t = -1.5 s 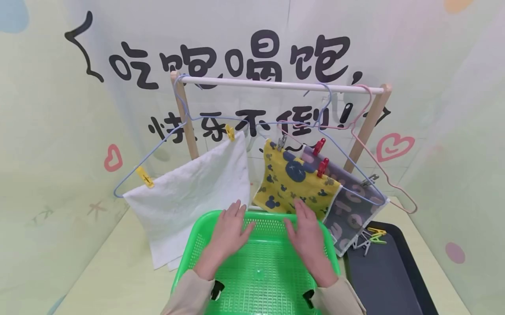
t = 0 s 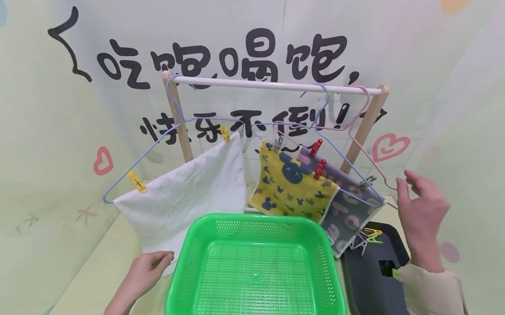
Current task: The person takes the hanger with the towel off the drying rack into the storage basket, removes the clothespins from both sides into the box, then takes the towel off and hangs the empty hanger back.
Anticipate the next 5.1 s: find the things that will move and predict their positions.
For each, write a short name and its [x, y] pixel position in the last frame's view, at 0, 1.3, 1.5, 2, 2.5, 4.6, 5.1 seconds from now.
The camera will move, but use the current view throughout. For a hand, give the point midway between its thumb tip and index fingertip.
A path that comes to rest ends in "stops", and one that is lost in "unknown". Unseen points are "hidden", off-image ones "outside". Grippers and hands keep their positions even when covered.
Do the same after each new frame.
pink wire hanger: [350, 136] [349, 136] [349, 136] [352, 131] [371, 126] hidden hidden
gray towel with pink letters: [349, 208] [348, 209] [348, 210] [351, 208] [363, 203] hidden hidden
gray clothespin: [367, 183] [366, 183] [366, 184] [372, 181] [391, 182] hidden hidden
red clothespin: [316, 148] [315, 148] [315, 148] [318, 146] [334, 140] hidden hidden
left hand: [167, 254] [178, 270] stops
right hand: [395, 173] [376, 178] [375, 180] [380, 176] [405, 178] unknown

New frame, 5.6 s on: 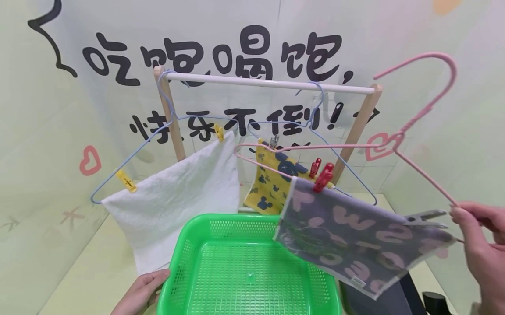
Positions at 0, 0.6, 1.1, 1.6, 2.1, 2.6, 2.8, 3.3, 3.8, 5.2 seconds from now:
pink wire hanger: [395, 151] [309, 144] [273, 172] [257, 194] [252, 209] [249, 219] [248, 220] [249, 223] [250, 227] [241, 221]
gray towel with pink letters: [355, 241] [291, 240] [274, 255] [264, 269] [260, 278] stops
gray clothespin: [426, 219] [350, 206] [320, 224] [304, 238] [299, 248] [295, 255] [296, 258] [295, 264] [295, 269] [341, 238]
red clothespin: [324, 178] [256, 186] [237, 214] [230, 237] [230, 250] [228, 260] [227, 262] [227, 264] [227, 268] [222, 260]
left hand: [170, 272] [171, 273] [171, 270] [167, 264] [151, 252] [163, 262] [162, 263] [162, 263] [162, 263] [157, 262]
right hand: [437, 202] [360, 190] [326, 209] [305, 223] [297, 233] [292, 240] [291, 242] [287, 250] [287, 258] [341, 233]

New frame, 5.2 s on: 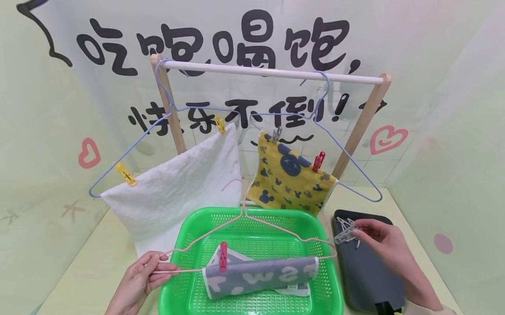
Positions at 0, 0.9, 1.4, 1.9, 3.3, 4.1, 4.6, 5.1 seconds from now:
gray towel with pink letters: [260, 276] [259, 275] [258, 273] [258, 273] [259, 275] [253, 277] [246, 279] [247, 279]
gray clothespin: [345, 234] [372, 260] [371, 266] [369, 267] [365, 264] stops
right hand: [345, 229] [363, 250] [359, 254] [353, 255] [336, 235] [242, 243] [216, 250] [214, 253]

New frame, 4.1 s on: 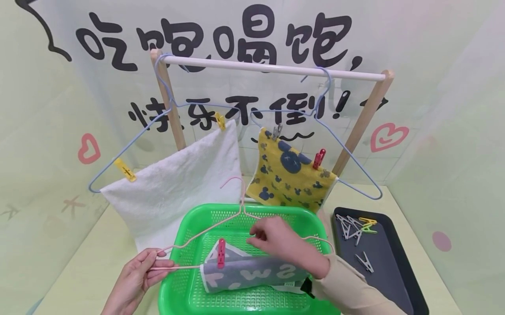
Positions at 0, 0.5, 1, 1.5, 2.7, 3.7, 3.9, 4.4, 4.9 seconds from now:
red clothespin: [221, 253] [222, 253] [222, 255] [222, 256] [259, 233] [350, 240] [359, 244] [375, 256] [377, 262]
right hand: [241, 239] [215, 246] [213, 249] [213, 248] [248, 231] [341, 232] [351, 239] [365, 251] [366, 254]

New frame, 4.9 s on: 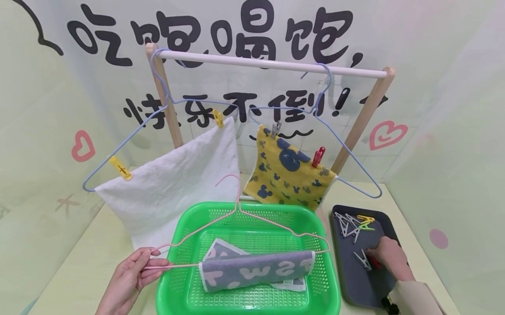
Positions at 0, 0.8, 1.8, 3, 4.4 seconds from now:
pink wire hanger: [238, 210] [237, 210] [237, 208] [239, 203] [234, 200]
right hand: [364, 252] [364, 252] [312, 251] [292, 273] [293, 296]

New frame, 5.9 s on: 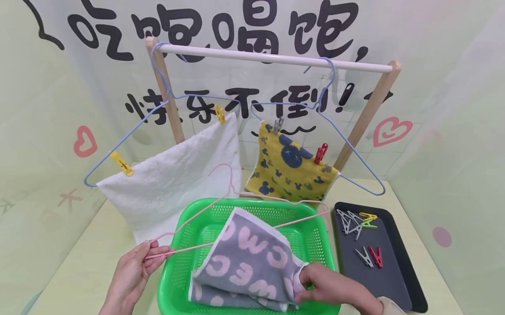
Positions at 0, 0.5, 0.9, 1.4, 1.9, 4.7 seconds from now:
pink wire hanger: [232, 194] [233, 196] [234, 197] [239, 204] [242, 206] hidden
gray towel with pink letters: [249, 265] [251, 278] stops
right hand: [296, 297] [290, 269] [318, 220] [318, 226] [318, 235] unknown

